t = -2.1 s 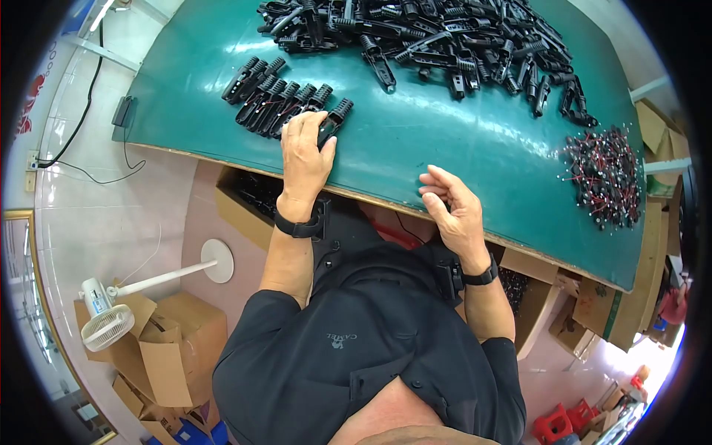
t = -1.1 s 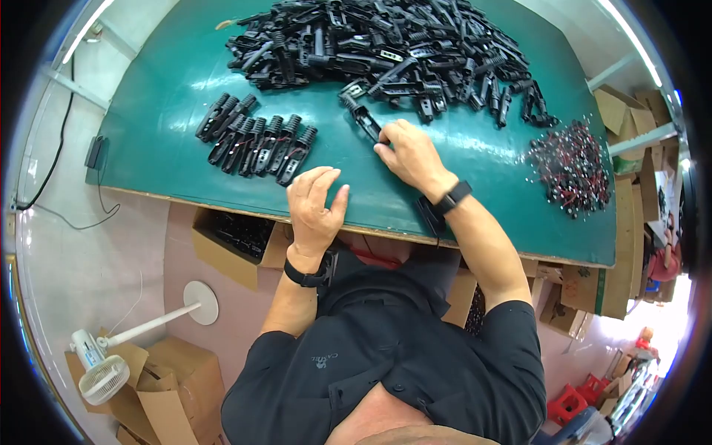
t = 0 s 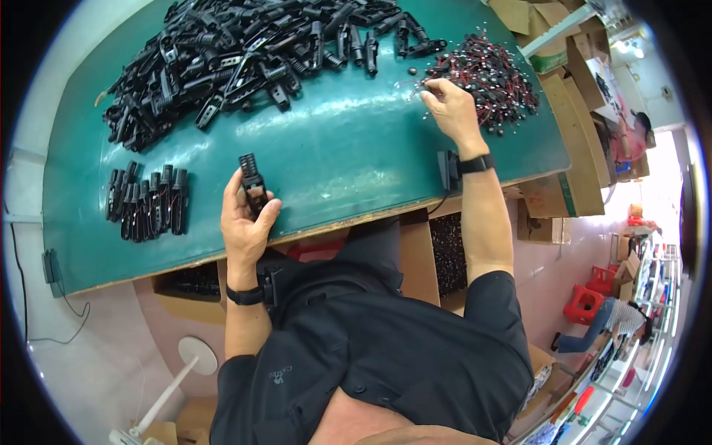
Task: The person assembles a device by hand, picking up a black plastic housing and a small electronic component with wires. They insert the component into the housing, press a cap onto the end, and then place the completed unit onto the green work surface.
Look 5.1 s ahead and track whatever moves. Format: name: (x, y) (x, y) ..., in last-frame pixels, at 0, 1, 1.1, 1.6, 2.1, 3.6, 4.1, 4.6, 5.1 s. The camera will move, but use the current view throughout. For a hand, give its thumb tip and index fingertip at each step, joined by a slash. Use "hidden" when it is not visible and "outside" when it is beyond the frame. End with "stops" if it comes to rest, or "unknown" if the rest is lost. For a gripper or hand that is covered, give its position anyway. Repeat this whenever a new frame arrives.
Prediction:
black plastic housing: (254, 187) (260, 214) (260, 217) (263, 222) (268, 223) (280, 226) (284, 223) (284, 221) (280, 216)
small black cap with red wires: (427, 89) (329, 206) (329, 211) (317, 220) (310, 219) (318, 205) (318, 205) (315, 205) (307, 197)
left hand: (273, 199)/(242, 168) (280, 222)/(261, 193) (280, 225)/(260, 196) (281, 231)/(265, 201) (284, 232)/(270, 202) (289, 239)/(282, 213) (290, 237)/(281, 211) (288, 237)/(280, 210) (287, 232)/(275, 207)
right hand: (427, 94)/(428, 83) (326, 213)/(315, 201) (326, 215)/(314, 208) (320, 214)/(309, 215) (311, 213)/(303, 215) (322, 211)/(309, 195) (322, 214)/(309, 196) (316, 214)/(305, 194) (304, 214)/(298, 177)

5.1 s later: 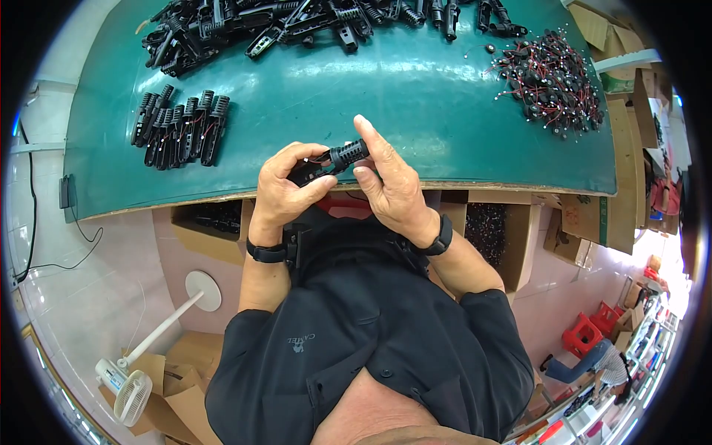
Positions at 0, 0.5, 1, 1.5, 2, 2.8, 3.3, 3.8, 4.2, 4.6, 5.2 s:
black plastic housing: (330, 162) (330, 160) (331, 160) (322, 156) (317, 160) (316, 157) (237, 117) (220, 118) (218, 126) stops
black plastic housing: (308, 28) (308, 28) (308, 28) (308, 28) (308, 28) (308, 28) (308, 28) (308, 28) (311, 25) (297, 129) (327, 133)
left hand: (331, 182)/(324, 152) (330, 180)/(323, 152) (333, 179)/(324, 151) (326, 176)/(318, 149) (321, 179)/(312, 151) (321, 179)/(312, 151) (236, 134)/(219, 117) (232, 143)/(209, 124) (267, 153)/(249, 136) (299, 147)/(280, 116) (332, 148)/(320, 117)
right hand: (357, 166)/(360, 124) (346, 175)/(360, 116) (331, 186)/(355, 106) (324, 195)/(363, 105) (316, 215)/(351, 118) (316, 207)/(350, 110) (327, 179)/(331, 125) (338, 163)/(330, 117) (328, 37)/(321, 11) (324, 121)/(305, 109) (489, 50)/(490, 43)

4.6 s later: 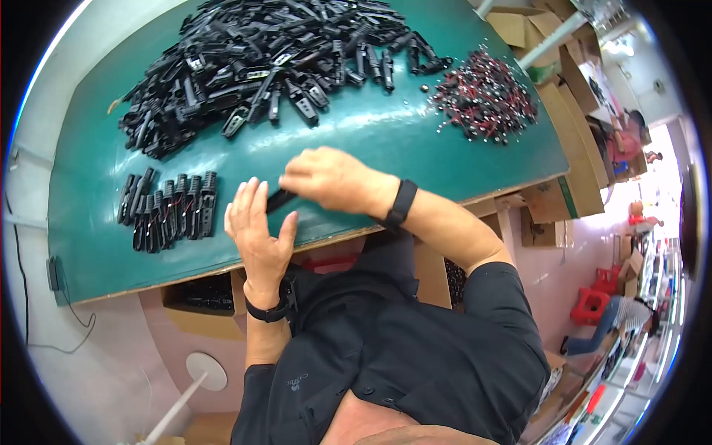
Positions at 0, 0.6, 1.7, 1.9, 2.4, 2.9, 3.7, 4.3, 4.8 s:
black plastic housing: (283, 197) (308, 196) (286, 208) (281, 213) (283, 216) (288, 215) (313, 206) stops
small black cap with red wires: (424, 88) (423, 85) (364, 197) (362, 217) (347, 224) (337, 226) (343, 191) stops
left hand: (288, 212)/(269, 188) (315, 208)/(300, 184) (293, 219)/(277, 194) (290, 222)/(276, 197) (291, 222)/(278, 197) (290, 224)/(281, 197) (304, 219)/(304, 192) (305, 220)/(304, 193) (311, 221)/(307, 193)
right hand: (305, 186)/(288, 179) (423, 90)/(423, 83) (351, 206)/(358, 183) (350, 225)/(360, 203) (341, 233)/(349, 213) (332, 234)/(338, 215) (345, 183)/(338, 186) (341, 198)/(335, 178) (342, 198)/(335, 179)

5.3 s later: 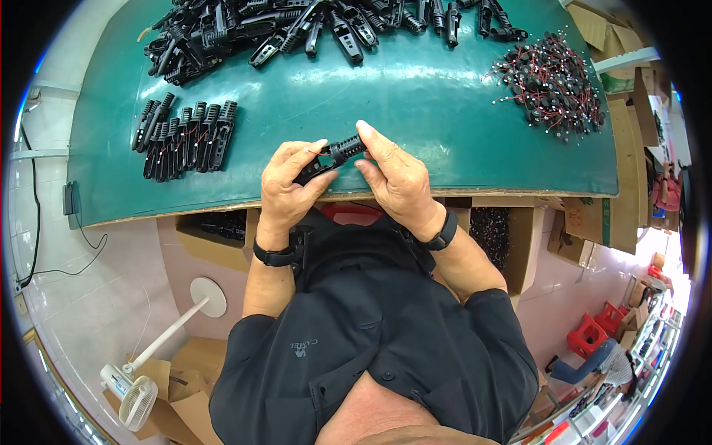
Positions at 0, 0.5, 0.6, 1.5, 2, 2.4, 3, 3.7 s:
black plastic housing: (330, 158) (333, 156) (331, 163) (324, 157) (321, 154) (298, 143) (241, 130) (230, 129)
black plastic housing: (267, 50) (267, 50) (267, 50) (267, 50) (267, 50) (267, 50) (267, 50) (259, 63)
left hand: (333, 174)/(325, 140) (334, 174)/(325, 140) (334, 178)/(328, 145) (331, 173)/(319, 147) (327, 172)/(314, 145) (303, 161)/(289, 135) (247, 148)/(224, 125) (257, 158)/(241, 147)
right hand: (361, 162)/(361, 125) (340, 176)/(362, 105) (325, 190)/(355, 98) (321, 201)/(354, 96) (317, 199)/(353, 104) (330, 172)/(361, 98) (339, 135)/(337, 92) (274, 66)/(255, 61)

